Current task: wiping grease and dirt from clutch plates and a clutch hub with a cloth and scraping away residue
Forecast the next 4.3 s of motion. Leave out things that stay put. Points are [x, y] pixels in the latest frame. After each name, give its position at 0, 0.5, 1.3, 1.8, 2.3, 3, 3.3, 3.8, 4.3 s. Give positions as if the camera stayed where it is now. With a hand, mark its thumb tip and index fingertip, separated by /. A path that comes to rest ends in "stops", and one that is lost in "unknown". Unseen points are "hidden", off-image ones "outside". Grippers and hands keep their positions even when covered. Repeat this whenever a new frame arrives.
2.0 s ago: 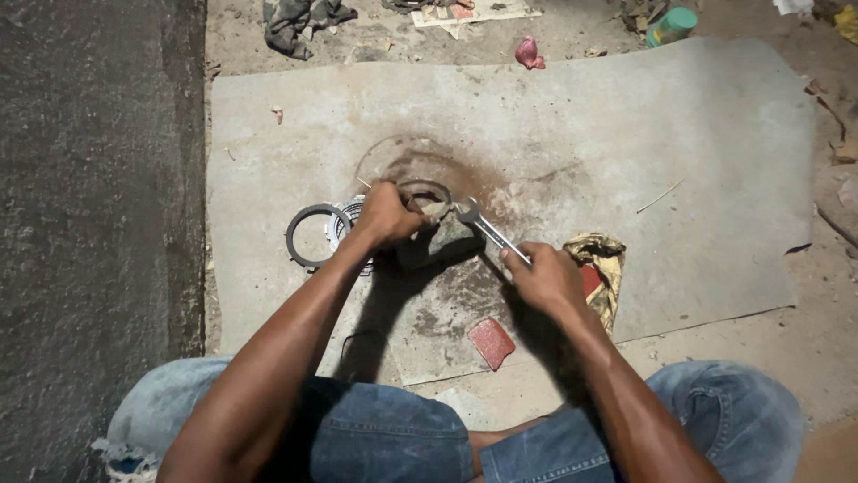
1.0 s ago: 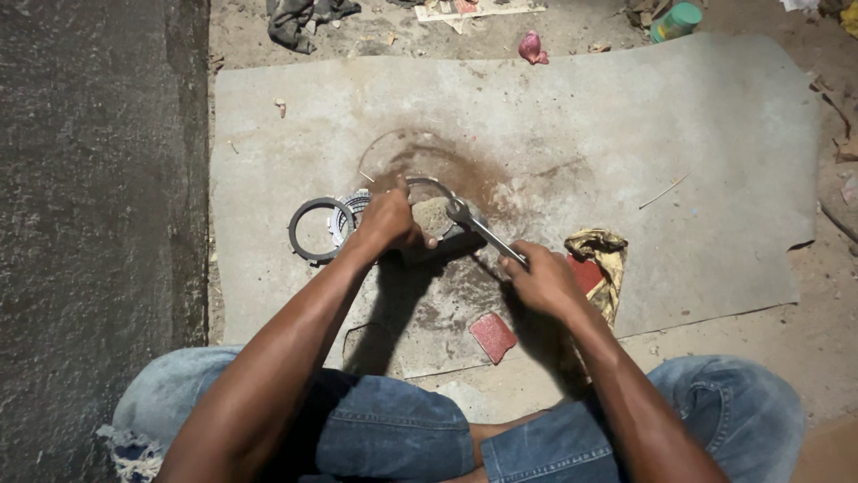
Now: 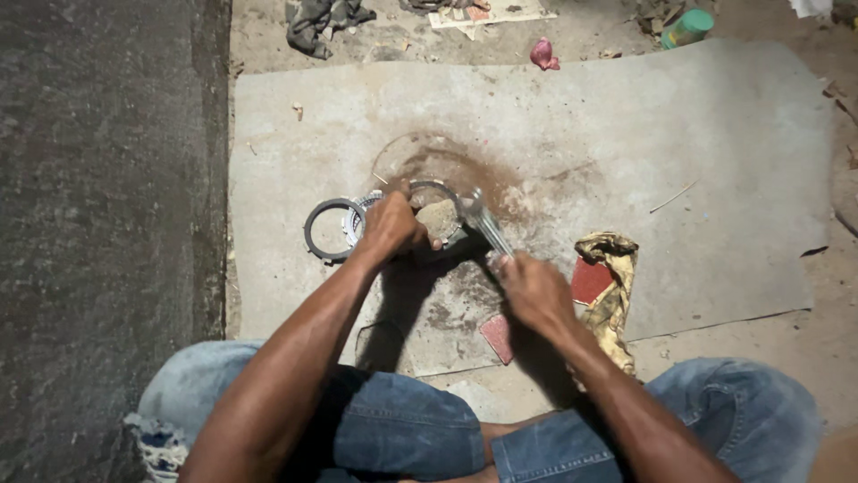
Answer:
steel open-ended wrench: [497, 240] [537, 202] [537, 208] [490, 248] [506, 228] [508, 224] [501, 232] [517, 220] [492, 244]
left hand: [414, 232]/[404, 188] [417, 235]/[404, 192] [419, 230]/[404, 183] [413, 229]/[404, 182] [411, 213]/[405, 188] [419, 232]/[402, 191] [415, 225]/[402, 188] stops
right hand: [510, 254]/[509, 273] [535, 233]/[526, 246] [528, 236]/[519, 254] [502, 260]/[508, 279] [511, 247]/[511, 266] [510, 241]/[514, 263] [510, 241]/[516, 268] [510, 243]/[510, 264] [498, 253]/[508, 282]

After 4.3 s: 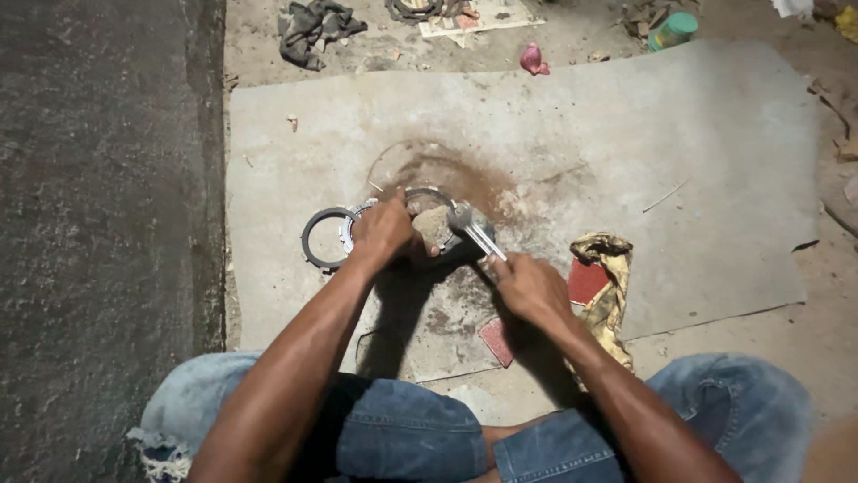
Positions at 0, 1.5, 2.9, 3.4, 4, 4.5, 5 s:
steel open-ended wrench: [488, 246] [505, 209] [498, 220] [493, 233] [504, 219] [487, 232] [493, 231]
left hand: [408, 225]/[399, 189] [443, 244]/[383, 177] [451, 245]/[385, 186] [448, 246]/[386, 187] [438, 242]/[385, 187] [422, 246]/[385, 190] [431, 247]/[384, 190]
right hand: [494, 254]/[505, 282] [518, 227]/[527, 246] [514, 226]/[532, 255] [505, 234]/[522, 263] [501, 238]/[507, 258] [505, 234]/[514, 261] [496, 241]/[510, 268]

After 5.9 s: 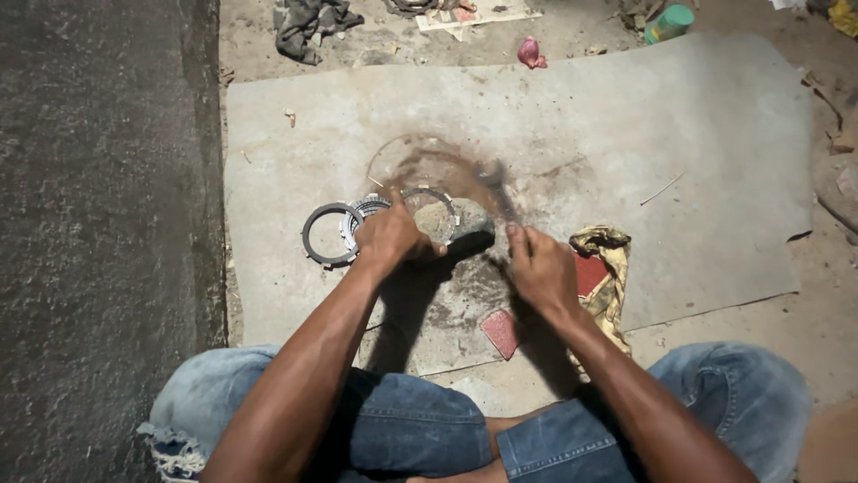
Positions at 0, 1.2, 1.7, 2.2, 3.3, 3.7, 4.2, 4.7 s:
steel open-ended wrench: [509, 217] [494, 244] [508, 222] [541, 205] [522, 212] [530, 210] [481, 256] [509, 225]
left hand: [441, 246]/[386, 186] [434, 261]/[396, 173] [420, 243]/[403, 171] [431, 240]/[401, 175] [437, 242]/[404, 172] [444, 246]/[404, 172] [431, 233]/[404, 174] [440, 241]/[404, 174]
right hand: [513, 232]/[511, 255] [499, 259]/[508, 261] [514, 240]/[510, 245] [531, 235]/[520, 245] [524, 238]/[515, 247] [524, 237]/[515, 255] [492, 263]/[499, 283] [510, 245]/[509, 267]

